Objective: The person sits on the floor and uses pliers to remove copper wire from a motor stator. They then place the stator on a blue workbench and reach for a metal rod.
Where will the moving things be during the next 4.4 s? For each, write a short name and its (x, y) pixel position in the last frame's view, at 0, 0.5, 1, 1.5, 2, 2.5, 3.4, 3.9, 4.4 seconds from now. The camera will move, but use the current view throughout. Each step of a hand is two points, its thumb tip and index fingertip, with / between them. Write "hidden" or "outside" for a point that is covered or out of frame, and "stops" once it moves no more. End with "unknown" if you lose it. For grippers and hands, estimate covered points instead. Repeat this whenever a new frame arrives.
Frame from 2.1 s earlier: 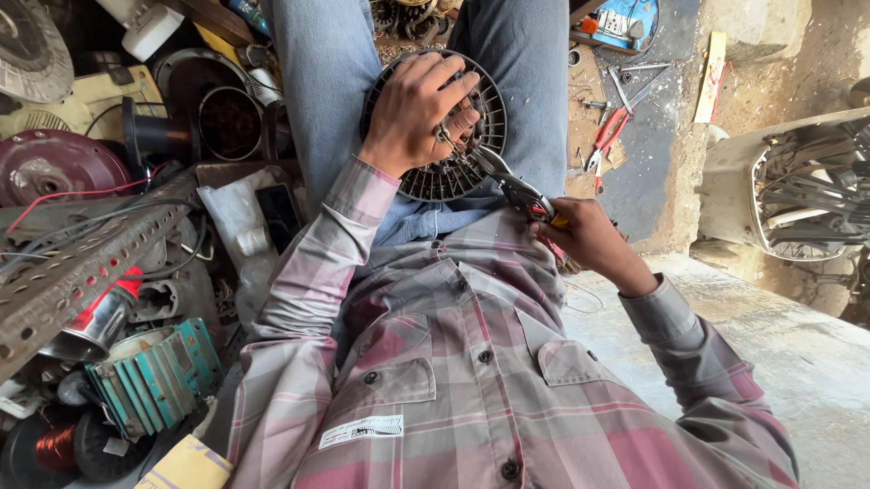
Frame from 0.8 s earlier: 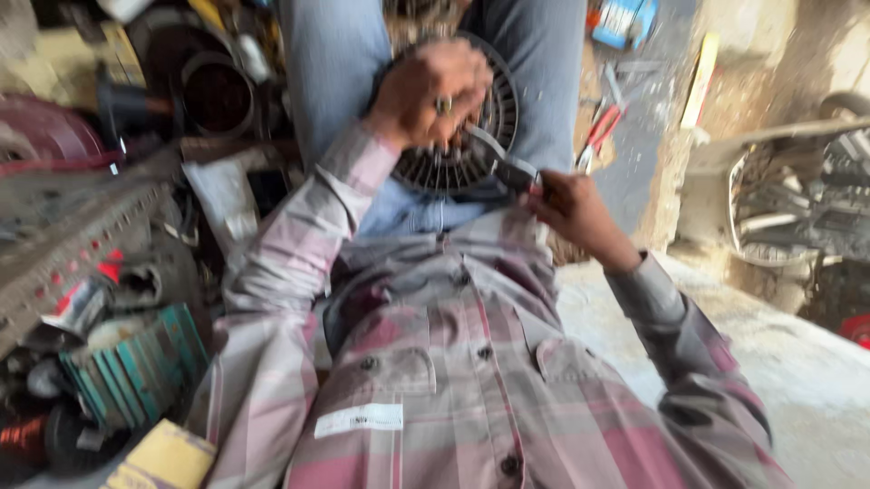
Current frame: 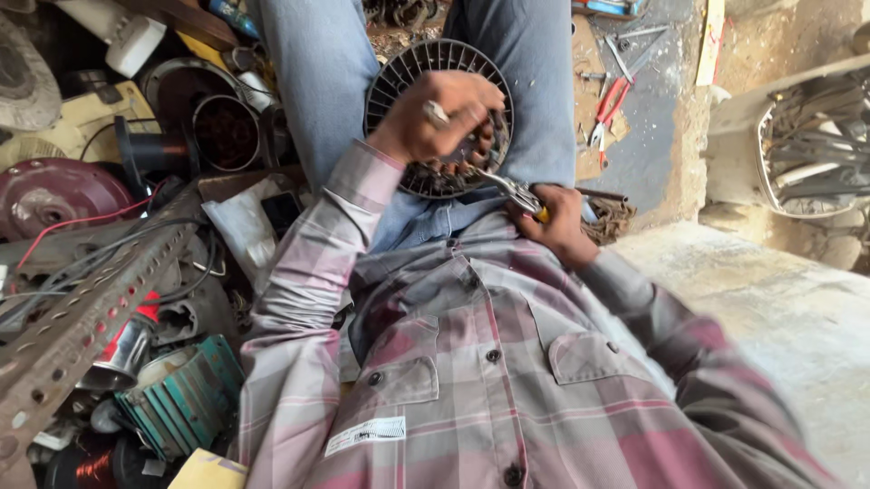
red and yellow handled cutting pliers: (525, 200) (526, 201) (539, 187) (531, 167) (528, 169) (529, 173) (623, 140) (551, 233) (554, 168)
left hand: (483, 109)/(484, 116) (485, 116)/(485, 104) (468, 94)/(453, 60) (480, 99)/(464, 68) (476, 89)/(472, 65) (485, 97)/(477, 67) (477, 122)/(461, 67) (379, 169)/(383, 124) (480, 136)/(460, 58)
right hand: (510, 211)/(529, 208) (534, 232)/(551, 217) (552, 217)/(570, 212) (540, 187)/(558, 189) (541, 197)/(556, 186) (537, 210)/(544, 204) (599, 175)/(593, 175) (547, 289)/(551, 273) (551, 210)/(571, 197)

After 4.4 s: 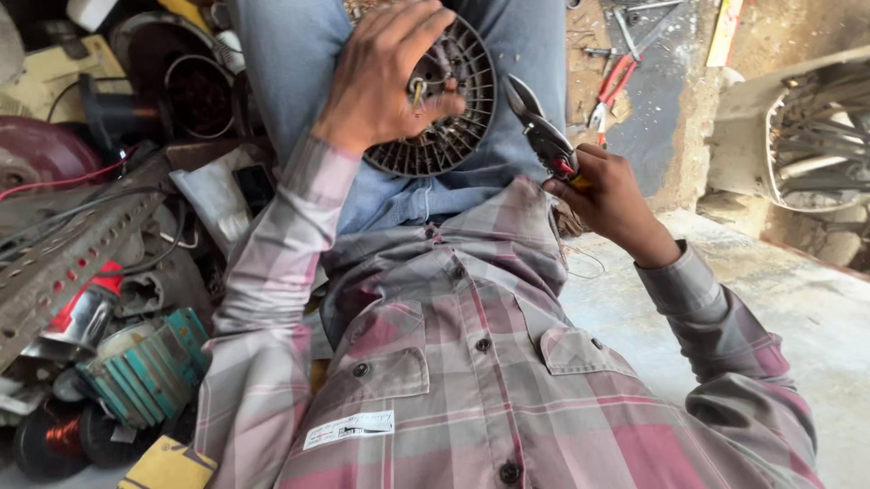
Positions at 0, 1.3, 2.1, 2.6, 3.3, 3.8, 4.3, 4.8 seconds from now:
red and yellow handled cutting pliers: (551, 144) (520, 126) (543, 128) (547, 156) (546, 141) (538, 137) (526, 135) (527, 144)
left hand: (467, 106)/(448, 15) (460, 53)/outside (458, 55)/outside (426, 17)/outside (469, 61)/(437, 9) (464, 50)/(442, 10) (452, 41)/(454, 26) (444, 47)/(443, 25)
right hand: (546, 189)/(567, 176) (528, 143)/(549, 138) (571, 169)/(552, 167) (527, 160)/(556, 158) (559, 175)/(578, 168) (558, 168)/(574, 165) (540, 156)/(558, 154) (548, 181)/(541, 179)

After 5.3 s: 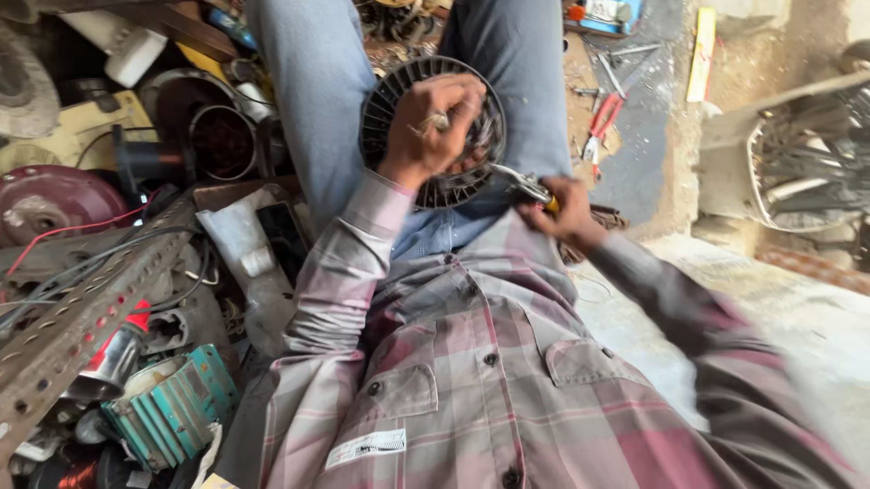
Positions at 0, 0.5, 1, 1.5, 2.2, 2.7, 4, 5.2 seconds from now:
red and yellow handled cutting pliers: (534, 190) (537, 185) (531, 179) (518, 166) (533, 160) (533, 172) (536, 166) (521, 175)
left hand: (473, 99)/(478, 93) (465, 111)/(461, 88) (464, 107)/(440, 70) (453, 98)/(447, 68) (446, 78)/(443, 52) (470, 100)/(459, 66) (452, 78)/(452, 54) (452, 92)/(453, 67)
right hand: (520, 209)/(537, 200) (546, 212)/(553, 196) (546, 207)/(559, 203) (532, 180)/(543, 176) (551, 196)/(553, 172) (537, 201)/(550, 201) (559, 198)/(575, 188) (509, 192)/(534, 182)

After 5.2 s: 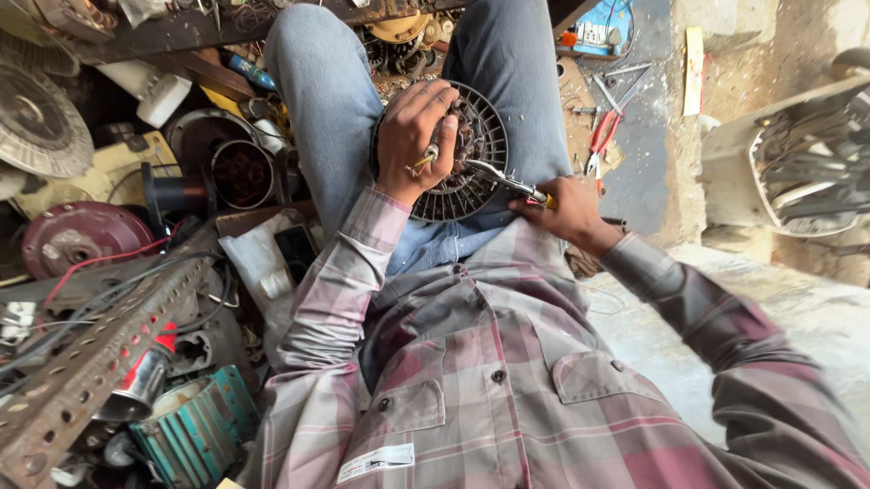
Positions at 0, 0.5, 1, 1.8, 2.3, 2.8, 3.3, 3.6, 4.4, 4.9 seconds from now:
red and yellow handled cutting pliers: (525, 192) (529, 202) (519, 207) (535, 173) (529, 178) (546, 188) (547, 199) (552, 180) (541, 198) (535, 190)
left hand: (451, 116)/(451, 94) (464, 115)/(458, 102) (463, 124)/(446, 101) (469, 125)/(460, 105) (474, 124)/(471, 110) (464, 123)/(475, 79) (461, 124)/(473, 102) (467, 131)/(479, 109) (463, 126)/(459, 103) (462, 126)/(458, 103)
right hand: (514, 208)/(538, 198) (533, 226)/(549, 211) (534, 234)/(547, 230) (555, 196)/(563, 195) (542, 193)/(564, 191) (573, 222)/(559, 212) (536, 211)/(556, 206) (550, 211)/(557, 205) (558, 223)/(575, 215) (555, 214)/(565, 206)

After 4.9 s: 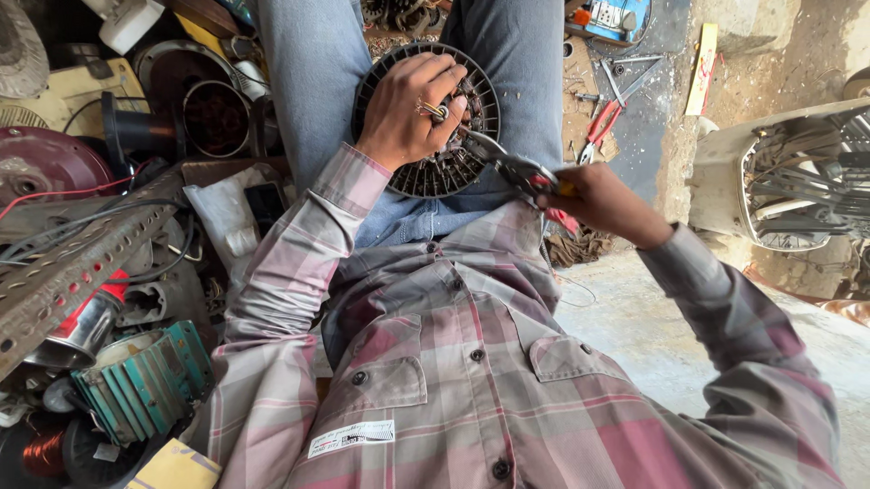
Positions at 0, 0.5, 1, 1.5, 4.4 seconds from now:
red and yellow handled cutting pliers: (527, 175) (526, 168) (544, 148) (533, 147) hidden
left hand: (460, 95)/(459, 70) (457, 89)/(462, 68) (454, 72)/(464, 51) (460, 79)/(467, 58) (478, 142)/(465, 96)
right hand: (544, 202)/(555, 195) (541, 185)/(559, 191) (569, 182)/(559, 166) (534, 170)/(546, 159) unknown

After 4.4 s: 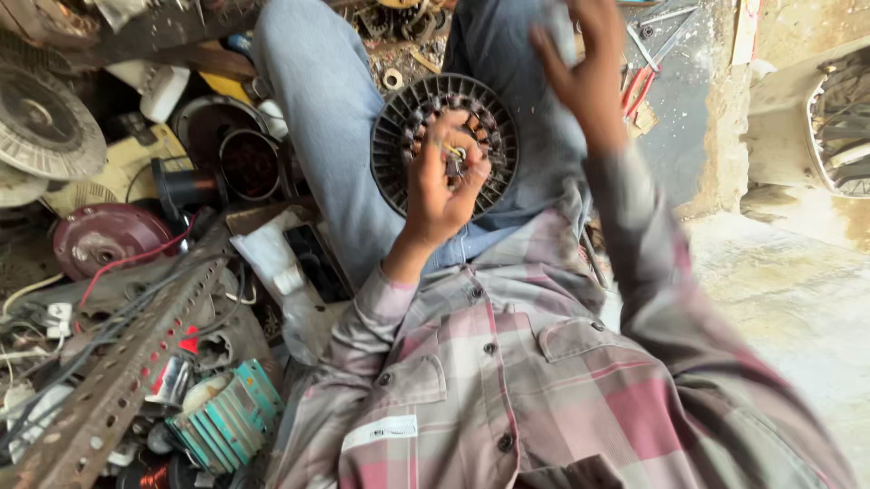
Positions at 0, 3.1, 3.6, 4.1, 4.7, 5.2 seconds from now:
blue-handled needle-nose pliers: hidden hidden hidden hidden (652, 92) (595, 117)
left hand: (488, 161)/(469, 120) (234, 239)/(233, 228) (250, 219)/(250, 208) (190, 231)/(182, 223) (287, 152)/(262, 149) (281, 159)/(250, 148)

